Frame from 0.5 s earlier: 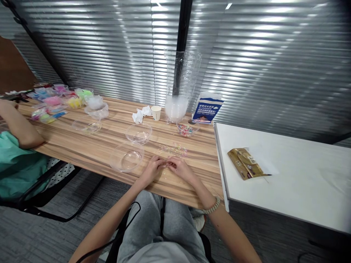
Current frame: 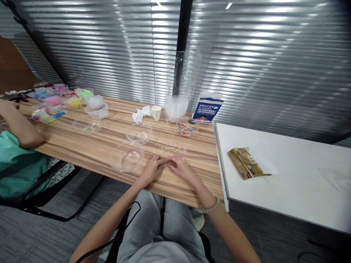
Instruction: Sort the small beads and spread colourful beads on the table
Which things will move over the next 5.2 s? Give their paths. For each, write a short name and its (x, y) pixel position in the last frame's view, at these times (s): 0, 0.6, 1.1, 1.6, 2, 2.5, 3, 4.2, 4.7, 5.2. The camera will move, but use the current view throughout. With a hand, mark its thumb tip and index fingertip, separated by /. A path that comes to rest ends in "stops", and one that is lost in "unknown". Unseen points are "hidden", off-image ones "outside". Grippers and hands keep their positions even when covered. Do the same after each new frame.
left hand: (165, 164)/(171, 161) (165, 165)/(167, 165) (159, 166)/(164, 163) (152, 168)/(159, 161) (145, 177)/(151, 164) (148, 173)/(155, 168) (155, 175)/(160, 166) (149, 183)/(155, 171) (131, 180)/(133, 175) (130, 170)/(134, 169)
right hand: (169, 165)/(165, 161) (169, 165)/(166, 163) (166, 167)/(163, 167) (160, 166)/(155, 167) (152, 167)/(148, 168) (167, 170)/(163, 168) (164, 195)/(159, 180) (170, 199)/(169, 183) (148, 192)/(148, 175) (153, 189)/(152, 174)

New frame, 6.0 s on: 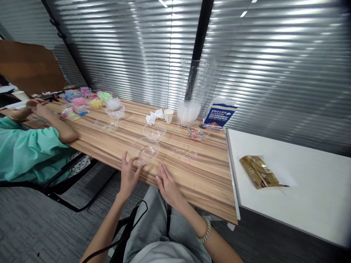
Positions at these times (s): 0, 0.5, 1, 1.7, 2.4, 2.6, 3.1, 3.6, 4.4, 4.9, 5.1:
clear plastic bowl: (144, 153) (135, 196) (140, 202) (137, 207) (151, 169) (151, 169) (155, 172) (159, 177) (156, 176) (155, 173) (155, 168)
left hand: (144, 163)/(140, 159) (120, 211)/(116, 214) (131, 217)/(127, 221) (127, 225)/(122, 227) (144, 182)/(142, 180) (143, 182)/(142, 180) (146, 186)/(144, 184) (149, 191)/(148, 189) (147, 191)/(146, 189) (147, 187)/(145, 186) (146, 181)/(144, 180)
right hand: (157, 177)/(159, 164) (161, 171)/(158, 161) (154, 172)/(152, 164) (156, 192)/(150, 182) (178, 157)/(179, 155) (177, 158)/(178, 154) (177, 159)/(177, 154) (180, 156)/(179, 155) (183, 157)/(182, 158) (168, 155)/(167, 157) (166, 154)/(164, 156)

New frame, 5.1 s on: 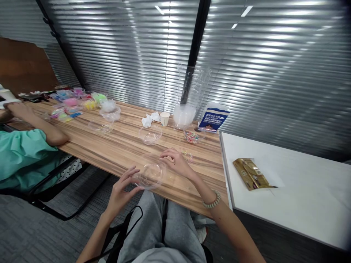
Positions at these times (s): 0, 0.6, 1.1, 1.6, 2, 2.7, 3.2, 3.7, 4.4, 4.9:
clear plastic bowl: (150, 172) (130, 149) stops
left hand: (141, 186)/(140, 185) (134, 171)/(133, 161) (175, 189)/(177, 171) (174, 191)/(179, 178) (163, 178)/(166, 163) (188, 170)/(190, 160) (185, 169)/(187, 158) unknown
right hand: (162, 158)/(160, 160) (177, 171)/(167, 166) (185, 182)/(173, 175) (193, 195)/(186, 183) (187, 199)/(183, 184) (188, 170)/(191, 155) (191, 161)/(191, 153) (191, 161)/(189, 153) (199, 159)/(193, 154) (200, 160)/(194, 155)

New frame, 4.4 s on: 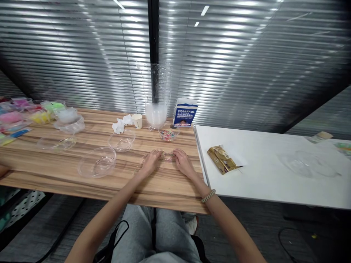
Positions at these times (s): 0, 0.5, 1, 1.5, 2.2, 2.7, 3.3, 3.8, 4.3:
loose small colourful beads: (166, 156) (166, 157) (166, 157) (167, 157) (167, 157) (159, 157) stops
left hand: (159, 159)/(164, 153) (159, 156)/(162, 155) (160, 159)/(162, 161) unknown

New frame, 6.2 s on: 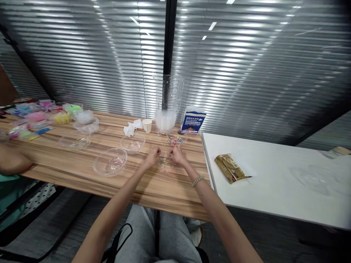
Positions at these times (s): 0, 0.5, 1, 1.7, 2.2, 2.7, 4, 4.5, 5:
clear plastic bowl: (110, 162) (110, 162) (110, 162) (110, 162) (110, 162) (110, 162) (126, 173) (121, 165) (121, 165)
left hand: (163, 151)/(162, 151) (173, 167)/(172, 167) (153, 177)/(153, 183) (162, 188)/(168, 189) (171, 192)/(180, 199) (146, 180)/(147, 174) (128, 185)/(135, 180) (147, 166)/(153, 163) (154, 158)/(157, 160)
right hand: (167, 151)/(168, 147) (169, 169)/(169, 172) (168, 166)/(166, 168) (191, 214)/(185, 205) (189, 206)/(187, 211) (164, 177)/(160, 177) (139, 165)/(135, 166) (154, 160)/(153, 161) (156, 161)/(154, 160)

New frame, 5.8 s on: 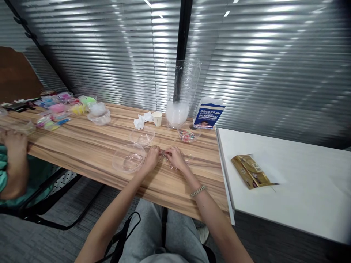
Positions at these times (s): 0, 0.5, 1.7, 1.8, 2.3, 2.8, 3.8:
left hand: (160, 152)/(162, 155) (133, 152)/(135, 155) (159, 156)/(162, 157) (159, 156)/(162, 157) (149, 151)/(153, 152) (132, 157)/(136, 158) (160, 161)/(163, 161)
right hand: (166, 154)/(163, 155) (165, 156)/(164, 157) (170, 153)/(168, 154) (170, 153)/(168, 154) (169, 151)/(167, 153) (158, 154)/(157, 156) (168, 157)/(169, 156)

